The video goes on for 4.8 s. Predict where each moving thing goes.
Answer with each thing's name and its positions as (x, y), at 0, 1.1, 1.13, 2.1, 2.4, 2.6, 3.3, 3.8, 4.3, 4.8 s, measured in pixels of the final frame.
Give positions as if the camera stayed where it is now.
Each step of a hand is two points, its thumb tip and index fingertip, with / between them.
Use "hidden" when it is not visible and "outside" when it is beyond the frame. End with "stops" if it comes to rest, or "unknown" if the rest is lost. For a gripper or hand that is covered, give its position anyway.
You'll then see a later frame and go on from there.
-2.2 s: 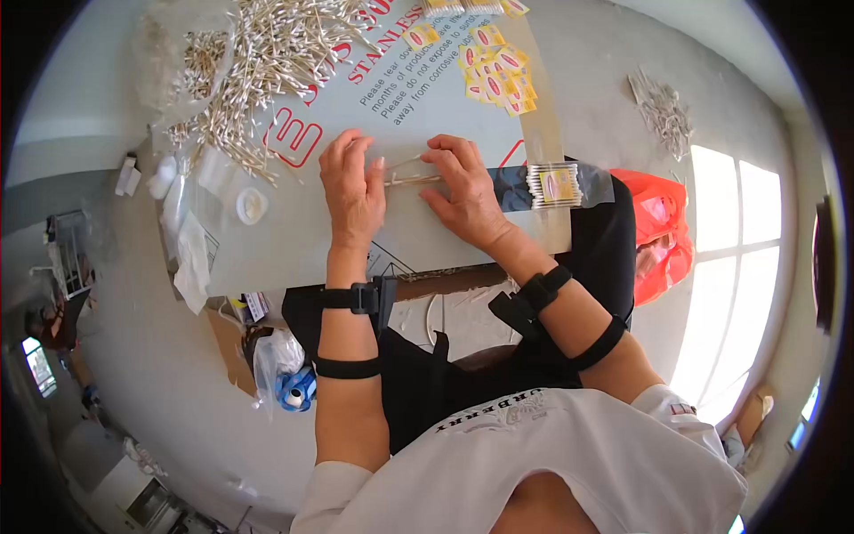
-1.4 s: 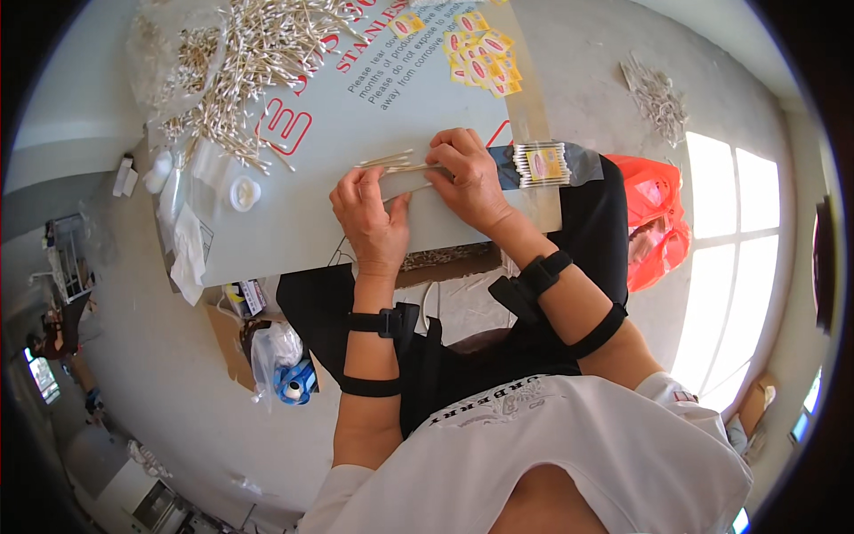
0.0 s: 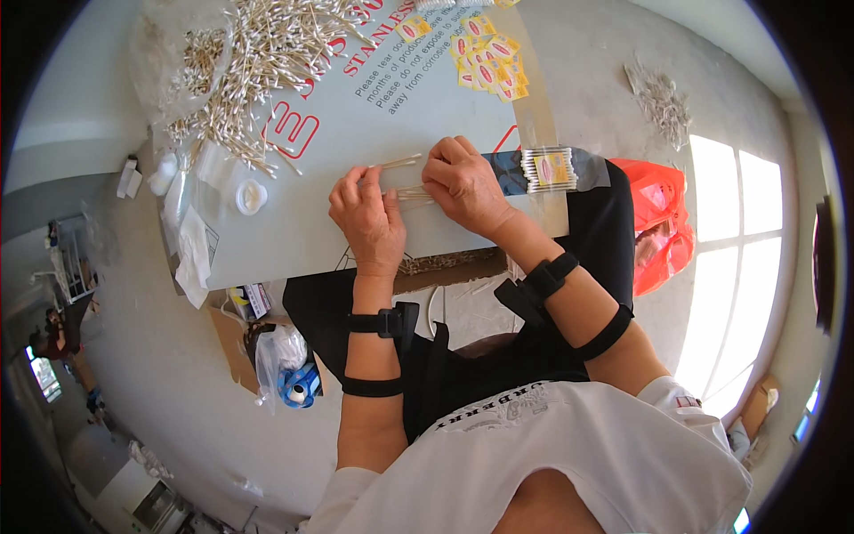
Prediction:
bunch of wooden cotton swabs: (407, 192) (409, 191) (409, 191) (409, 191) (409, 191) (409, 191) (401, 179) (406, 171) (410, 166) (415, 169)
left hand: (388, 192)/(378, 165) (391, 167)/(387, 162) (391, 167)/(387, 162) (410, 163)/(382, 124) (408, 165)/(383, 126) (406, 164)/(382, 126) (405, 163)/(366, 118) (407, 149)/(375, 113) (401, 160)/(393, 131) (393, 154)/(372, 125)
right hand: (431, 184)/(434, 180) (388, 76)/(394, 72) (391, 82)/(397, 77) (346, 52)/(358, 44) (348, 55)/(360, 54) (373, 68)/(384, 67) (401, 104)/(407, 95) (430, 91)/(431, 90) (419, 103)/(418, 103) (423, 135)/(409, 119)

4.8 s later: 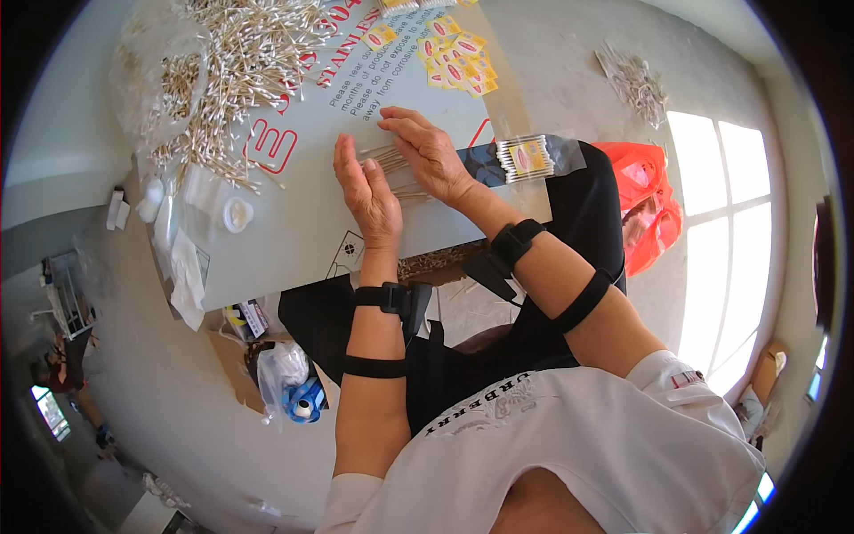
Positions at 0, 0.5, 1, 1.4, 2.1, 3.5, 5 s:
bunch of wooden cotton swabs: (392, 171) (413, 172) (410, 185) (413, 185) (416, 185) (427, 175) (432, 179)
left hand: (371, 158)/(348, 132) (395, 186)/(391, 154) (377, 184)/(358, 155) (374, 178)/(349, 149) (403, 190)/(364, 149) (437, 201)/(409, 149) unknown
right hand: (398, 138)/(383, 124) (434, 181)/(433, 150) (430, 191)/(430, 166) (434, 163)/(427, 136) (442, 160)/(435, 139) (454, 151)/(440, 134) (456, 190)/(455, 187)

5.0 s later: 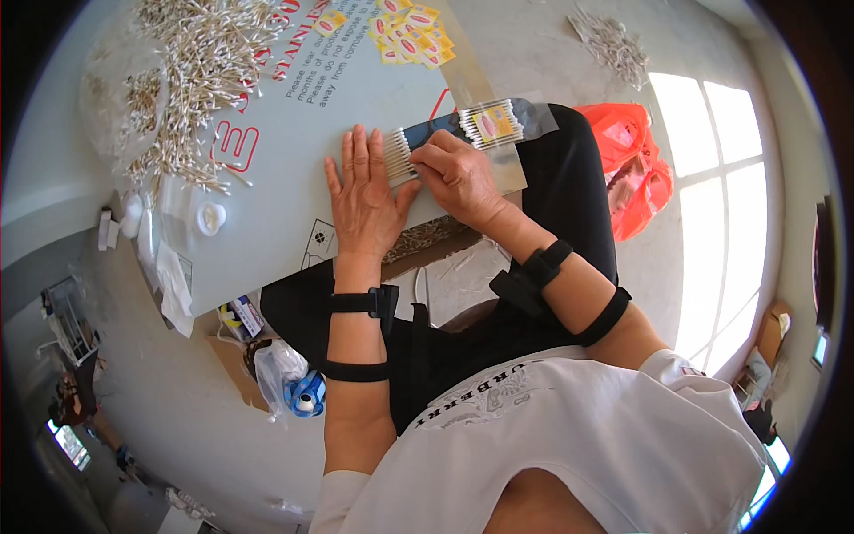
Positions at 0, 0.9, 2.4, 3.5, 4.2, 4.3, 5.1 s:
right hand: (421, 166)/(419, 163) (420, 165)/(419, 160) (414, 179)/(405, 136) (414, 174)/(399, 143) (412, 167)/(418, 165) (411, 163)/(418, 161) (417, 177)/(398, 136)

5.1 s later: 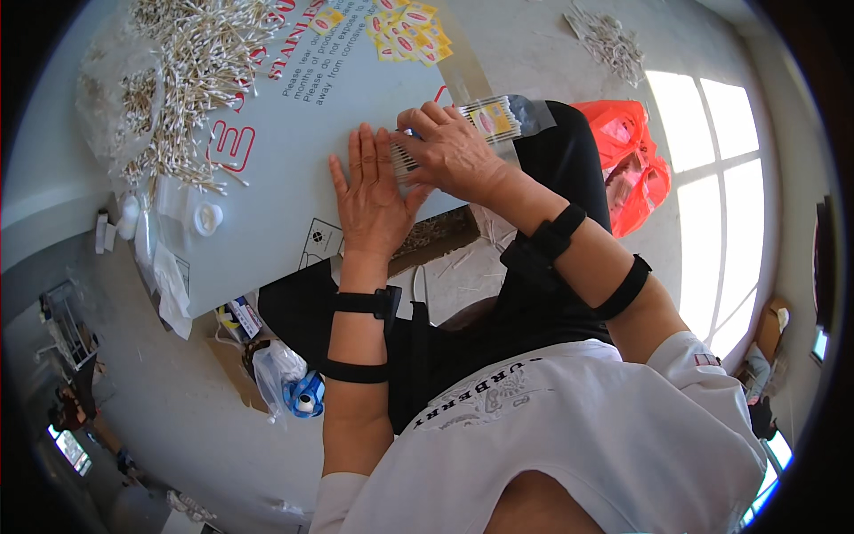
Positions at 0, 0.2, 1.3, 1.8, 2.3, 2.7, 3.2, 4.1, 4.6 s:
bunch of wooden cotton swabs: (400, 156) (399, 154) (436, 139) (456, 132) hidden hidden hidden (461, 130) (455, 131)
left hand: (426, 184)/(382, 129) (423, 185)/(382, 129) (458, 176)/(424, 123) (470, 173)/(430, 121) unknown
right hand: (416, 175)/(397, 133) (413, 181)/(396, 140) (451, 166)/(439, 132) (493, 113)/(485, 83) (478, 126)/(472, 97) (491, 116)/(492, 86) (505, 90)/(495, 105) (501, 93)/(491, 115) (498, 96)/(489, 113)

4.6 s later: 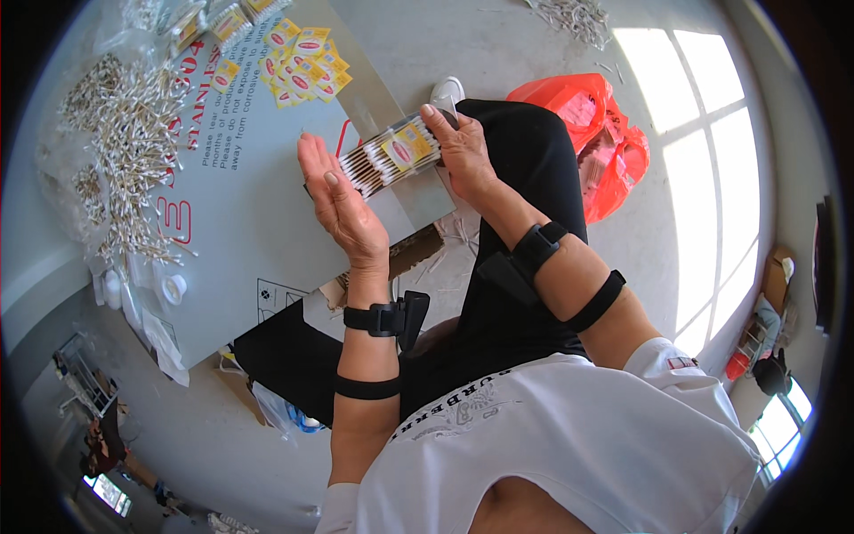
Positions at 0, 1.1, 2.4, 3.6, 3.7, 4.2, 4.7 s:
bunch of wooden cotton swabs: (366, 170) hidden (390, 156) (406, 144) (397, 149) (399, 146) (391, 152)
clear swab packet with yellow label: (408, 147) (409, 148) (412, 146) (425, 137) (415, 143) (405, 143) (399, 148)
right hand: (420, 106)/(416, 126) (421, 106)/(417, 130) (423, 108)/(419, 125) (442, 105)/(435, 121) (444, 106)/(434, 120) (430, 134)/(437, 143) (408, 153)/(410, 155)

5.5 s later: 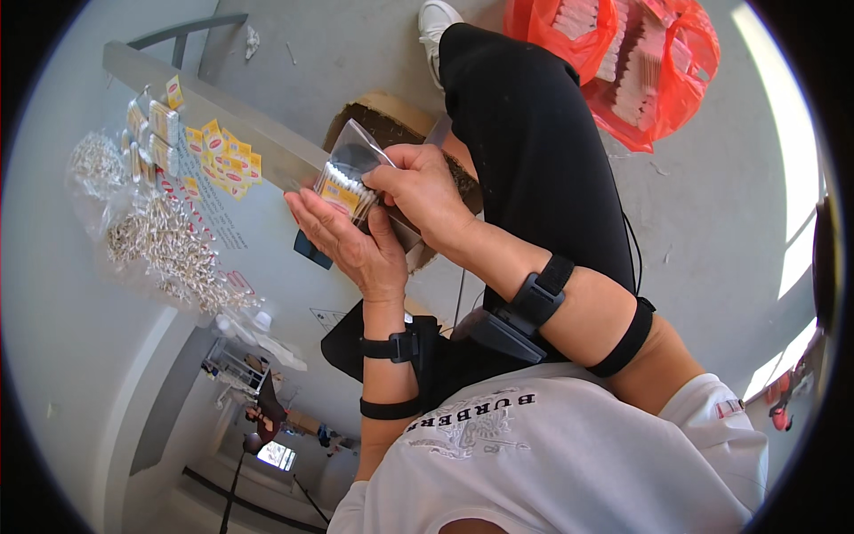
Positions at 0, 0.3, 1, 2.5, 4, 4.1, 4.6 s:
bunch of wooden cotton swabs: (342, 195) (342, 194) (346, 191) (349, 187) (356, 162) stops
clear swab packet with yellow label: (346, 188) (346, 187) (350, 184) (351, 181) (373, 133) stops
right hand: (360, 178)/(360, 184) (367, 183)/(370, 190) (364, 174)/(368, 177) (377, 170)/(383, 177) (349, 100)/(372, 108) (350, 103)/(371, 109) (352, 109)/(367, 116)

